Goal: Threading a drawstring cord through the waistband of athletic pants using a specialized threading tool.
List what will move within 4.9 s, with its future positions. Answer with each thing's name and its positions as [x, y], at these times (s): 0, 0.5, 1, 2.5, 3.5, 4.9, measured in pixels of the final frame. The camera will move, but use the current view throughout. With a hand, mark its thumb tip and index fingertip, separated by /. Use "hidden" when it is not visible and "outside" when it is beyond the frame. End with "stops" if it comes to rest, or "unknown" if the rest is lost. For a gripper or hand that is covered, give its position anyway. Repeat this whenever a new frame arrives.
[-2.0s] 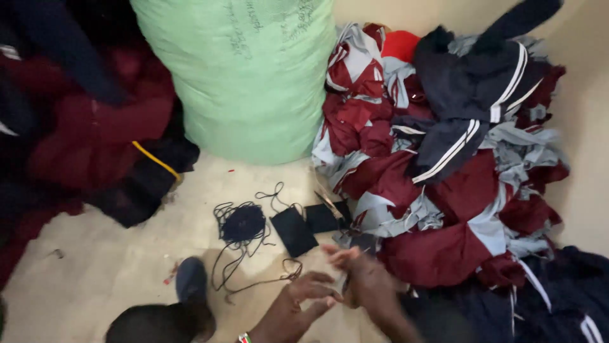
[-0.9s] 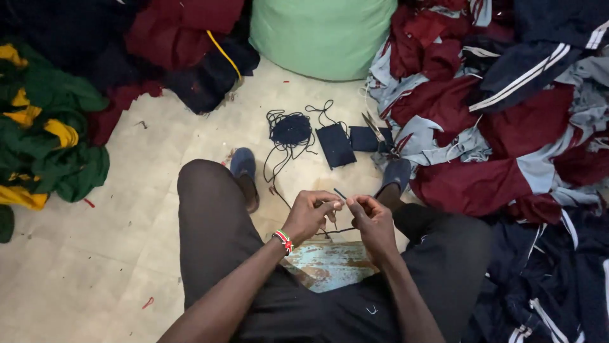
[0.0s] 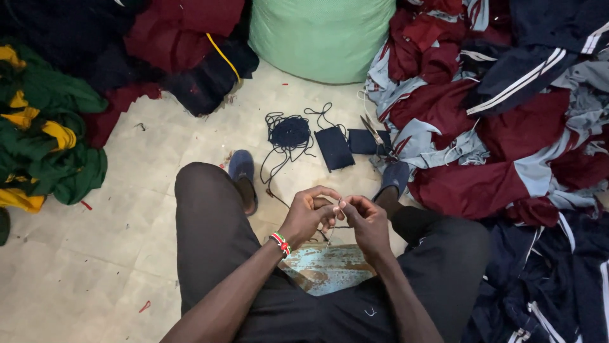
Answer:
navy athletic pants with white stripes: hidden hidden hidden [546, 333] [585, 208] [329, 196]
thin metal threading tool: [331, 229] [326, 230] [325, 224] [354, 207] hidden [404, 161]
dark navy drawstring cord: [280, 200] [279, 196] [279, 194] [312, 185] [362, 171] [299, 158]
left hand: [339, 208]/[341, 198] [334, 209]/[339, 200] [336, 210]/[330, 192] [358, 206]/[353, 190] [349, 191]/[346, 194] [256, 184]/[271, 168]
right hand: [341, 203]/[339, 203] [338, 206]/[337, 211] [336, 204]/[332, 206] [384, 207]/[376, 218] outside [396, 177]/[414, 185]

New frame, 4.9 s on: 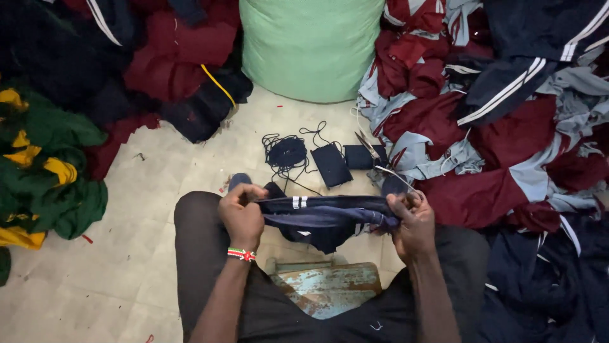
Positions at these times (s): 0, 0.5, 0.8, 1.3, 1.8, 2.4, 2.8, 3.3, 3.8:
navy athletic pants with white stripes: [324, 217] [321, 237] [324, 235] [331, 244] [334, 221] [334, 240] [336, 248] [319, 231] [322, 234]
thin metal threading tool: [395, 177] [352, 194] [373, 194] hidden hidden [360, 195] [364, 193] [353, 202] [352, 206]
left hand: [253, 208]/[266, 192] [331, 228]/[324, 227] [298, 219]/[299, 217] [322, 238]/[322, 221] [311, 233]/[314, 210] [319, 231]/[304, 226] [340, 236]/[355, 222] [324, 213]/[330, 200] [327, 216]/[333, 204]
right hand: [389, 193]/[407, 201] [346, 225]/[367, 214] [375, 215]/[384, 207] [358, 221]/[362, 207] [351, 220]/[360, 212] [358, 218]/[371, 212] [367, 208]/[376, 210] [376, 194]/[377, 221] [370, 196]/[368, 216]

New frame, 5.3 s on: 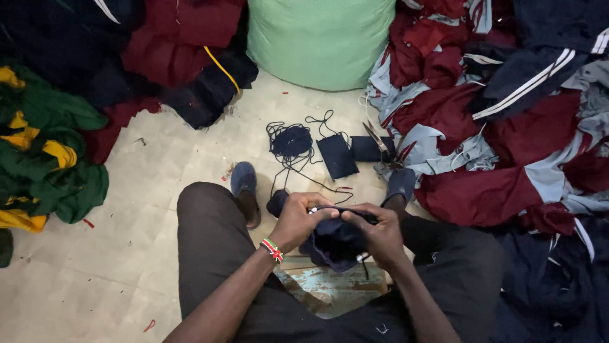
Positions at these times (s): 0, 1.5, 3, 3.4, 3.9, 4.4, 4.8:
navy athletic pants with white stripes: [335, 241] [335, 247] [337, 229] [338, 243] [344, 244] [345, 234] [336, 219]
left hand: [336, 214]/[337, 208] [338, 231]/[338, 234] [316, 217]/[329, 207] [339, 221]/[338, 213] [345, 227]/[345, 224] [348, 208]/[341, 223] [322, 193]/[322, 209]
right hand: [339, 214]/[343, 212] [346, 213]/[349, 226] [364, 211]/[366, 214] [335, 220]/[342, 208] [361, 217]/[360, 226] [371, 192]/[359, 218] [379, 197]/[391, 205]

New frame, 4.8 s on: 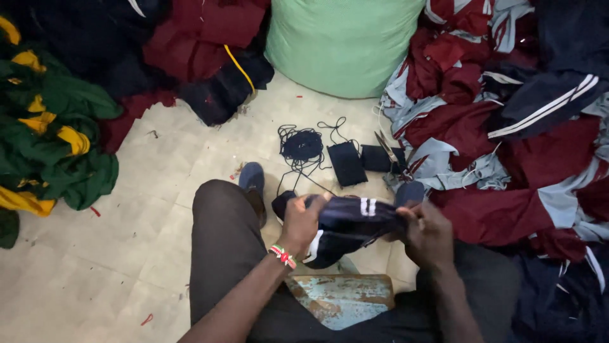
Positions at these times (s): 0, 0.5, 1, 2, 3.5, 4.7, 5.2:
navy athletic pants with white stripes: [347, 227] [347, 247] [339, 236] [357, 239] [352, 251] [354, 226] [350, 244]
left hand: [335, 200]/[334, 215] [358, 232]/[343, 243] [353, 214]/[352, 226] [348, 220]/[351, 214] [353, 232]/[356, 231] [349, 228]/[329, 253] [348, 218]/[347, 220]
right hand: [393, 208]/[403, 217] [372, 234]/[381, 229] [352, 240]/[363, 211] [373, 212]/[372, 218] [363, 217]/[364, 225] [391, 215]/[395, 193] [358, 211]/[361, 210]

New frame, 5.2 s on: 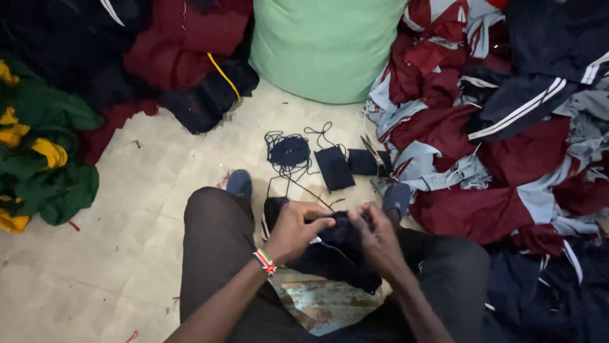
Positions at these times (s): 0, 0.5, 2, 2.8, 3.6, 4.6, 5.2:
navy athletic pants with white stripes: [338, 248] [333, 236] [340, 241] [342, 240] [336, 247] [339, 254] [339, 255]
left hand: [335, 222]/[334, 224] [304, 219]/[319, 210] [342, 218]/[332, 231] [341, 228]/[322, 249] [336, 221]/[336, 218] [328, 238]/[327, 224] [337, 232]/[336, 239]
right hand: [345, 215]/[348, 213] [358, 214]/[357, 213] [378, 192]/[348, 218] [369, 224]/[372, 224] [343, 216]/[349, 215] [333, 234]/[336, 226] [346, 217]/[345, 228]

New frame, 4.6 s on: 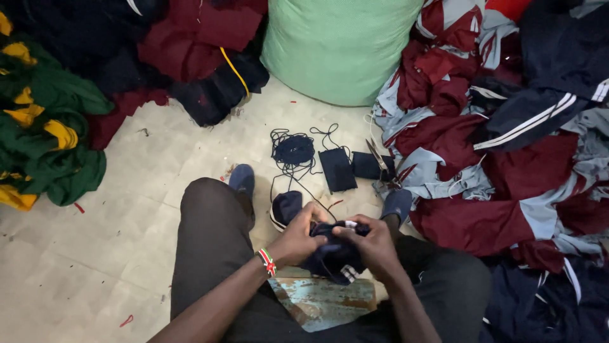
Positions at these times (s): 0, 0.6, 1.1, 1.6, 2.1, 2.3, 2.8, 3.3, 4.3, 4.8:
navy athletic pants with white stripes: [336, 252] [336, 254] [344, 244] [332, 234] [328, 240] [323, 235] [332, 251] [335, 249] [341, 243] [348, 243]
left hand: [327, 237]/[326, 222] [335, 231]/[334, 238] [347, 219]/[338, 236] [340, 216]/[332, 236] [319, 220]/[306, 240] [321, 207]/[316, 209] [334, 224]/[335, 207] [334, 226]/[335, 222] [338, 217]/[336, 219] [347, 221]/[345, 223]
right hand: [331, 232]/[334, 225] [346, 217]/[344, 227] [368, 206]/[363, 225] [356, 220]/[360, 199] [353, 234]/[346, 201] [334, 224]/[333, 224] [332, 216]/[334, 213] [340, 222]/[338, 212] [355, 214]/[363, 223] [359, 213]/[367, 223]

